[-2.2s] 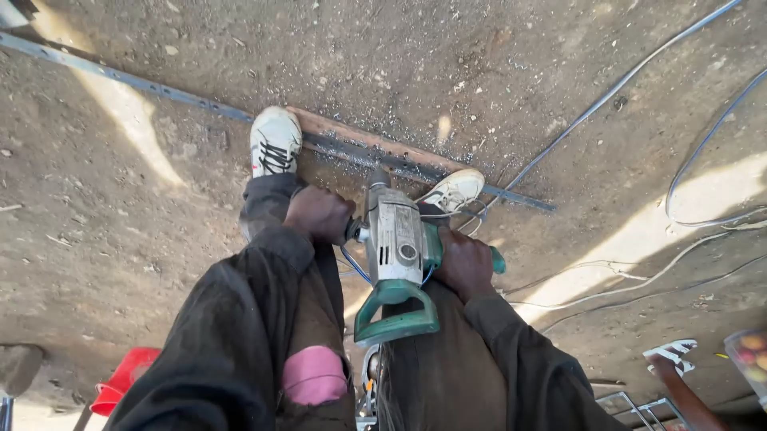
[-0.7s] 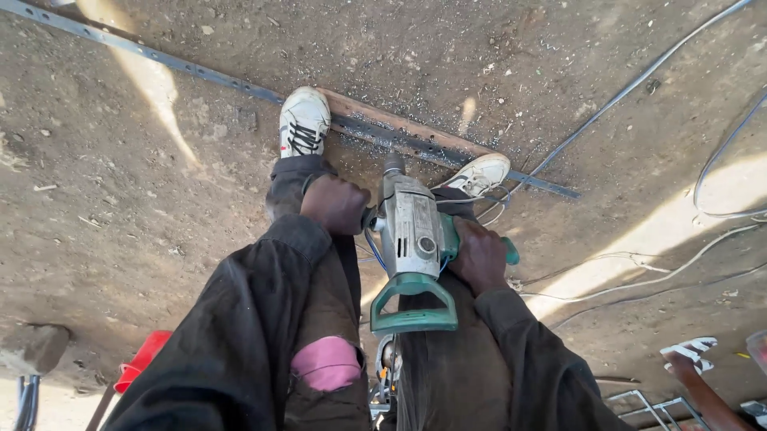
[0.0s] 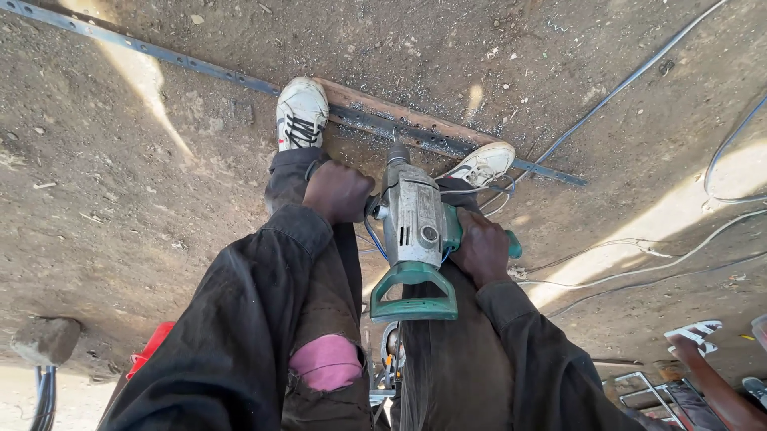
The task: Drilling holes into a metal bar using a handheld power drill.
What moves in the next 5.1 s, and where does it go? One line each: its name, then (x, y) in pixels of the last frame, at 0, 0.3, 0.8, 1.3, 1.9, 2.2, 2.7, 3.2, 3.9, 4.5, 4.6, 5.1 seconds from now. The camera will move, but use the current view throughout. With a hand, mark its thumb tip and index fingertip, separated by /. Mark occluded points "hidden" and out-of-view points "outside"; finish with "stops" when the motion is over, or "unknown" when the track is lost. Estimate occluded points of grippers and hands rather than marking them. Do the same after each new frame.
silver and green power drill: (415, 224) (409, 226) (401, 224) (397, 228) (397, 227) (403, 226) stops
left hand: (360, 197)/(358, 196) (355, 201)/(353, 194) (347, 209)/(353, 189) (341, 217)/(342, 195) (344, 209)/(343, 195) stops
right hand: (448, 238)/(457, 207) (445, 237)/(455, 207) (448, 232)/(455, 206) (446, 213)/(462, 204) (449, 224)/(454, 208) (451, 223)/(457, 206) (453, 221)/(457, 204) (456, 217)/(460, 205) (447, 231)/(458, 202) stops

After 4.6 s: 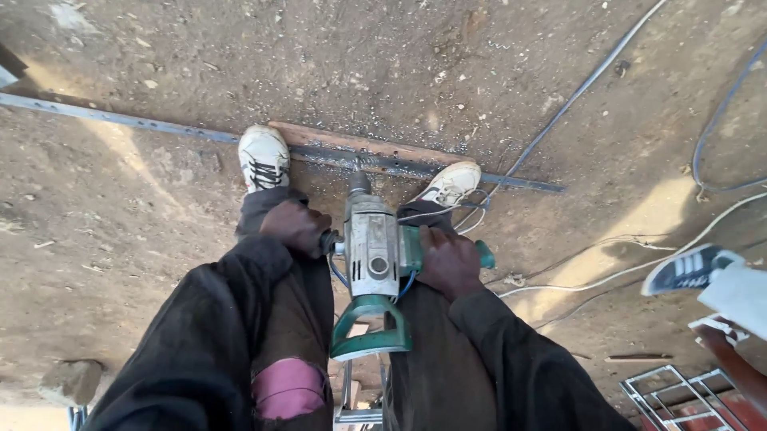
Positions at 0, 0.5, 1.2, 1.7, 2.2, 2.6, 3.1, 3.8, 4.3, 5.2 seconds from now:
silver and green power drill: (373, 255) (372, 254) (372, 253) (371, 256) (374, 257) (376, 252) (377, 254) (377, 255) (374, 260) (353, 253)
left hand: (318, 245)/(317, 228) (316, 245)/(315, 231) (315, 242)/(313, 227) (316, 248)/(314, 230) (315, 243)/(312, 235) (321, 235)/(315, 229) (319, 244)/(317, 232) (323, 251)/(319, 231) (320, 239)/(314, 243) (288, 237)/(287, 234)
right hand: (413, 260)/(422, 228) (413, 257)/(421, 227) (409, 251)/(421, 235) (412, 250)/(419, 235) (409, 245)/(421, 233) (406, 255)/(422, 232) (413, 255)/(423, 235) (415, 250)/(424, 236) (413, 266)/(420, 242) (394, 264)/(395, 227)

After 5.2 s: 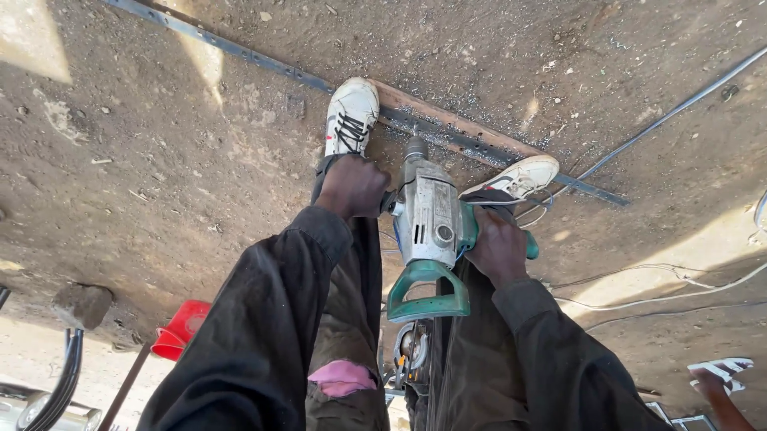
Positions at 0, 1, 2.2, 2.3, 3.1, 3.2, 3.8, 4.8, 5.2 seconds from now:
left hand: (371, 196)/(370, 193) (374, 192)/(372, 190) (379, 208)/(377, 193) (385, 197)/(382, 194) (386, 197)/(384, 193) (384, 198)/(379, 192) (384, 210)/(373, 197) (378, 214)/(371, 196) (378, 208)/(372, 197)

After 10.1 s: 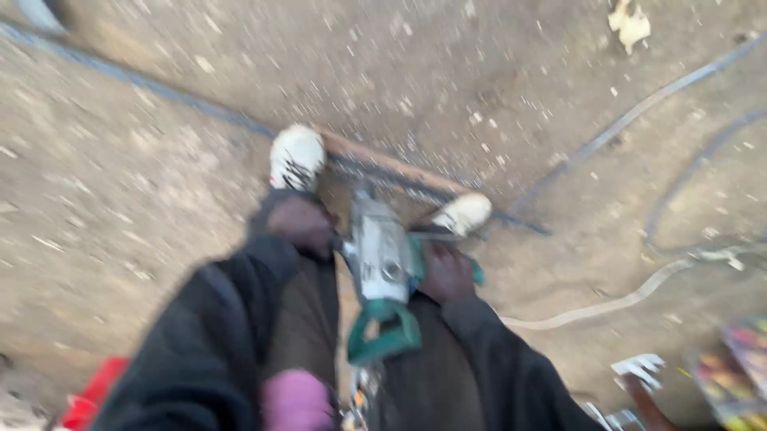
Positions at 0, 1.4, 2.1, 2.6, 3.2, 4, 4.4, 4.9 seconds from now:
silver and green power drill: (382, 260) (371, 260) (365, 258) (355, 255) stops
left hand: (341, 237)/(332, 230) (317, 228)/(312, 228) (306, 233)/(307, 223) (301, 238)/(295, 224) (307, 239)/(308, 224) (305, 234)/(305, 223) (313, 232)/(309, 224) (314, 231)/(309, 220)
right hand: (418, 271)/(423, 250) (395, 270)/(410, 242) (395, 278)/(406, 250) (393, 276)/(402, 251) (397, 266)/(408, 245) (401, 256)/(406, 245) stops

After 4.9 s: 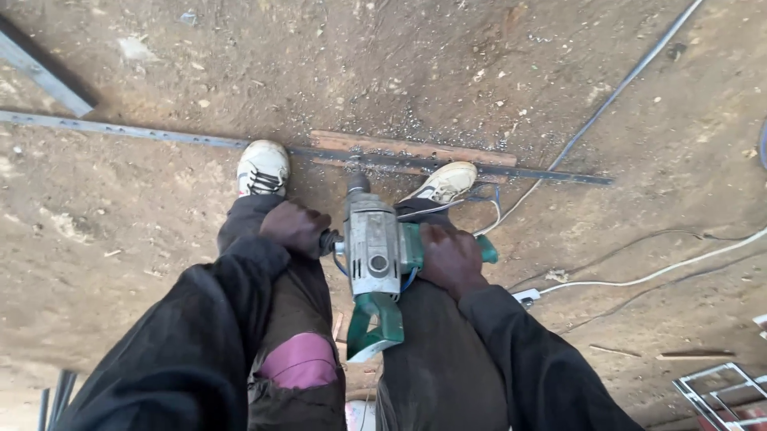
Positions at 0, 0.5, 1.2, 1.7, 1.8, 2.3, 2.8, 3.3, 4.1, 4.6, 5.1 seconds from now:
left hand: (327, 237)/(321, 227) (326, 242)/(318, 231) (318, 245)/(318, 228) (323, 241)/(322, 227) (319, 242)/(319, 225) (322, 243)/(322, 229) (322, 241)/(323, 227) (322, 243)/(322, 226) (322, 236)/(318, 236) (323, 228)/(320, 222) (297, 240)/(295, 238)
right hand: (415, 247)/(424, 235) (416, 227)/(423, 228) (417, 241)/(422, 234) (416, 248)/(423, 235) (417, 251)/(425, 238) (417, 248)/(426, 239) (414, 245)/(426, 236) (415, 251)/(426, 238) (418, 249)/(426, 239) (416, 254)/(423, 236) (396, 263)/(401, 229)

